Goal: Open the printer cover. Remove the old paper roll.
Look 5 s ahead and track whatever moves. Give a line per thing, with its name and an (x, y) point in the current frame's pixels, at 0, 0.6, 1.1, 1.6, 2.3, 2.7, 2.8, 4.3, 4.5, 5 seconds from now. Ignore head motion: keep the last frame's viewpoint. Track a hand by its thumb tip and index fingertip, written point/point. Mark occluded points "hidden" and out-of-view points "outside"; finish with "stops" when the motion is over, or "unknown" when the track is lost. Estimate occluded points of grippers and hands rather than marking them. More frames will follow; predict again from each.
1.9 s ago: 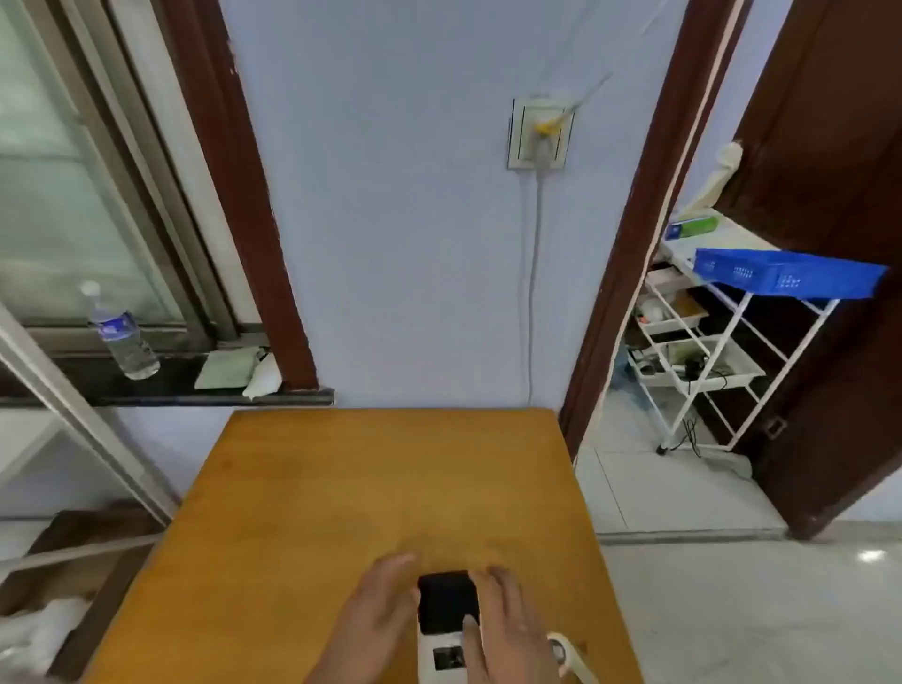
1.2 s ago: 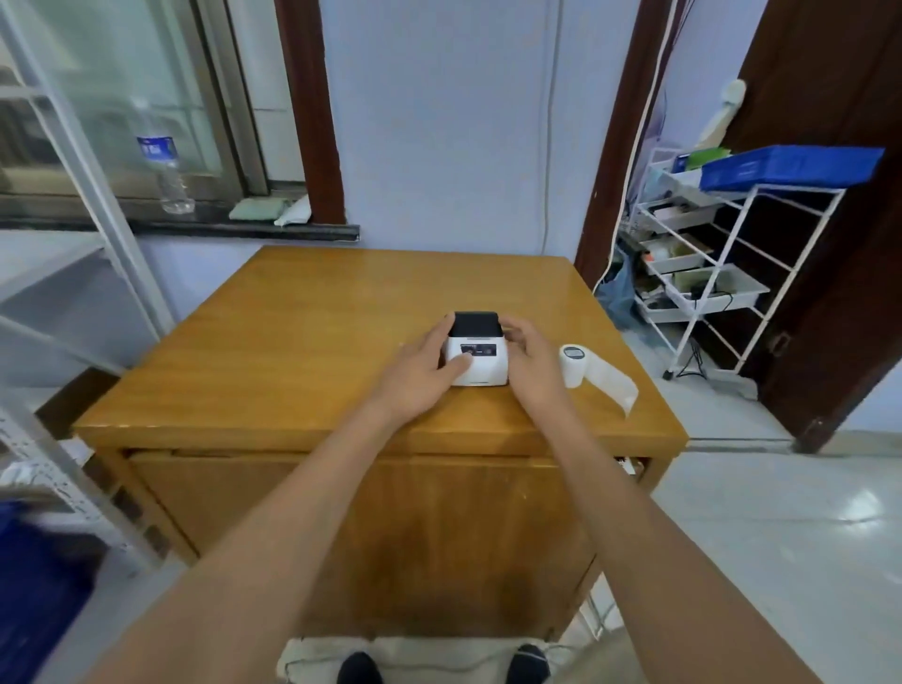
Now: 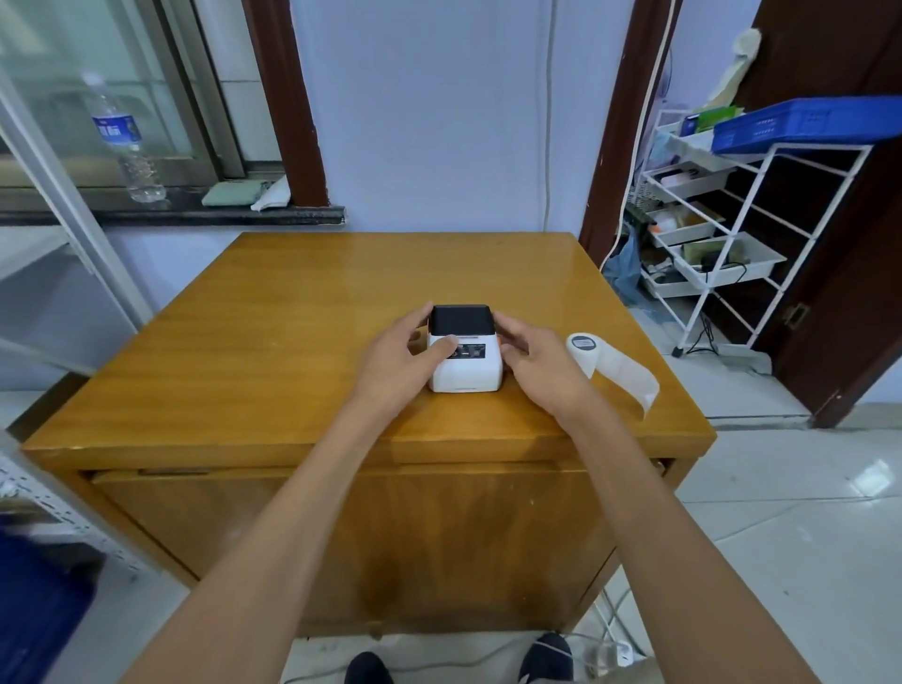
black printer cover: (461, 319) (461, 319) (471, 326) (471, 326) (468, 305) (471, 293) stops
small thin white paper roll: hidden hidden hidden hidden hidden hidden hidden (472, 331) (481, 310) (547, 305)
left hand: (453, 333)/(430, 299) (450, 342)/(435, 310) (452, 338)/(438, 314) (453, 339)/(438, 314) (457, 337)/(432, 302) (459, 339)/(434, 304) (458, 339)/(439, 305) (466, 334)/(454, 346) (466, 334)/(454, 345) (457, 333)/(460, 335)
right hand: (511, 349)/(496, 312) (508, 353)/(512, 284) (512, 342)/(495, 308) (498, 336)/(497, 303) (499, 289)/(492, 315) (491, 256)/(489, 330) (492, 258)/(493, 335) (482, 327)/(478, 325) (488, 317)/(491, 311) (545, 311)/(554, 304)

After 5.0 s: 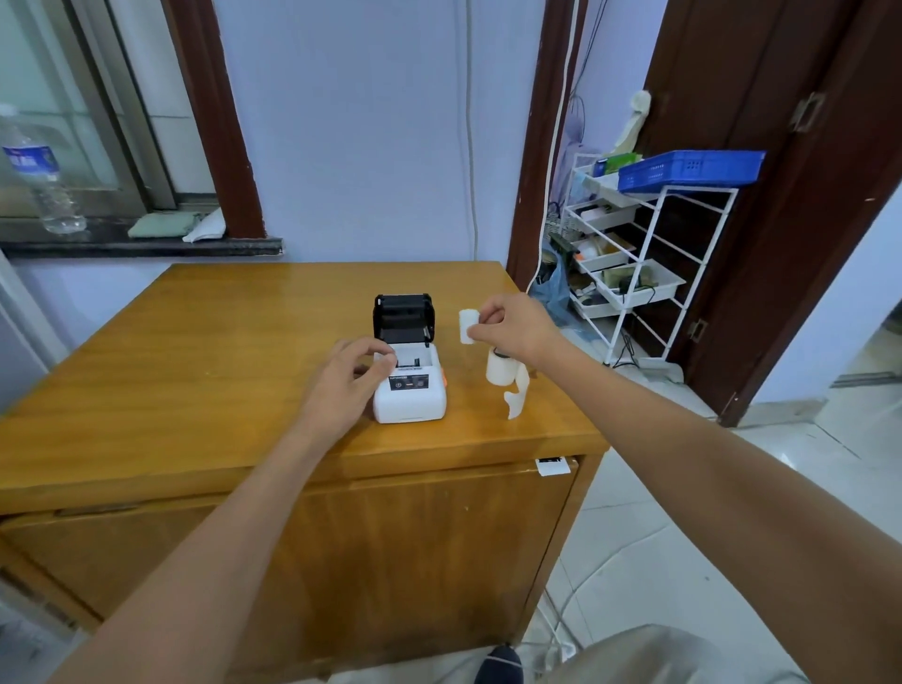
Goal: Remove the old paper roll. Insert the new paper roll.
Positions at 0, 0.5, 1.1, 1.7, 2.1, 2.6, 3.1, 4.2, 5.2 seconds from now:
small thin white paper roll: (469, 326) (459, 353) (455, 349) (449, 343) (449, 343) (449, 343) (449, 343) hidden hidden
thick white paper roll with loose end: (502, 368) (502, 368) (460, 349) (353, 355) (341, 349) (337, 338) (340, 316) (373, 353) (359, 357)
left hand: (390, 354)/(393, 356) (389, 354)/(392, 349) (384, 348)/(380, 343) (378, 343)/(354, 314) (356, 336)/(345, 323) (369, 349)/(356, 313) (377, 358)/(366, 321) (388, 363)/(392, 359) (391, 365)/(380, 358)
right hand: (469, 331)/(477, 325) (457, 360)/(472, 333) (458, 366)/(482, 357) (394, 368)/(386, 339) (409, 355)/(401, 347) (392, 365)/(387, 349) (421, 350)/(401, 342) (381, 381)/(383, 351) (378, 365)/(409, 353)

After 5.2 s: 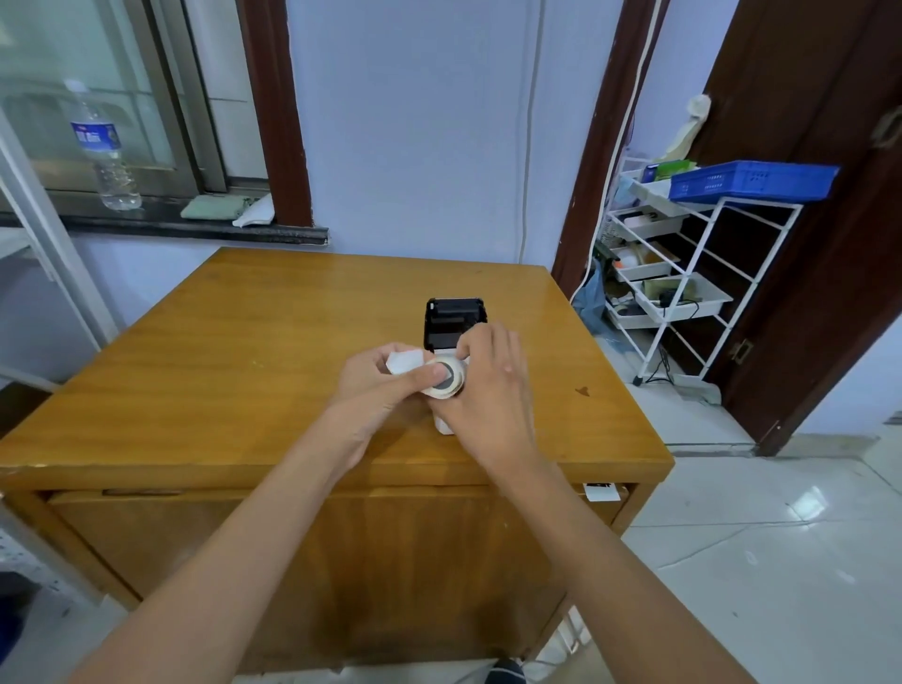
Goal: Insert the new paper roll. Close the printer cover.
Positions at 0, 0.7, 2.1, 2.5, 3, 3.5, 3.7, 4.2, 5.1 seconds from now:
black printer cover: (455, 319) (455, 319) (455, 319) (455, 319) (455, 319) (455, 319) (455, 319) (455, 319) (458, 339)
thick white paper roll with loose end: (443, 375) (467, 402) (457, 346) (461, 360) (452, 361) (450, 358) (456, 361) (462, 365) (465, 363)
left hand: (448, 374)/(434, 364) (466, 411)/(493, 342) (455, 364)/(432, 373) (437, 360)/(437, 374) (441, 358)/(433, 360) (434, 352)/(426, 355) (431, 341)/(426, 359) (447, 357)/(431, 356) (473, 361)/(436, 361)
right hand: (432, 372)/(466, 362) (481, 354)/(474, 357) (461, 361)/(473, 343) (463, 372)/(473, 355) (459, 362)/(473, 361) (459, 361)/(471, 362) (464, 366)/(477, 367) (479, 383)/(476, 380) (477, 333)/(482, 336)

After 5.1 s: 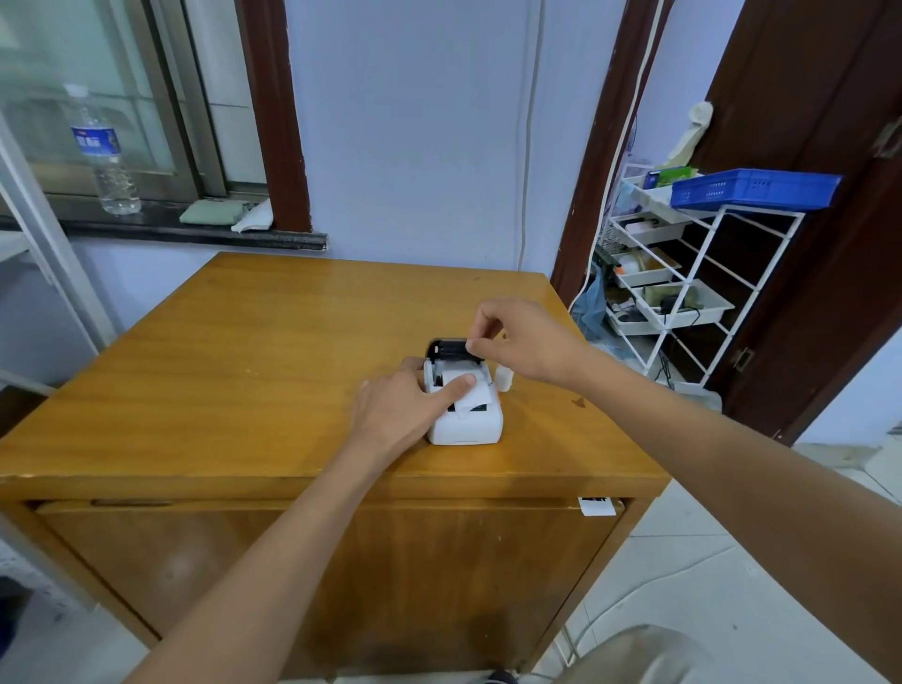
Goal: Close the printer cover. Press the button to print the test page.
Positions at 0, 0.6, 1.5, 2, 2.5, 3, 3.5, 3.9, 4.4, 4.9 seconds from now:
black printer cover: (452, 350) (459, 366) stops
left hand: (468, 373)/(431, 371) (470, 379)/(431, 359) (478, 394)/(440, 354) (478, 390)/(440, 355) (478, 393)/(444, 360) (456, 383)/(437, 346) (450, 389)/(433, 339) stops
right hand: (471, 345)/(477, 347) (461, 370)/(451, 340) (459, 385)/(446, 362) (457, 384)/(444, 358) (513, 387)/(504, 382) (492, 393)/(493, 352) (488, 390)/(495, 345) stops

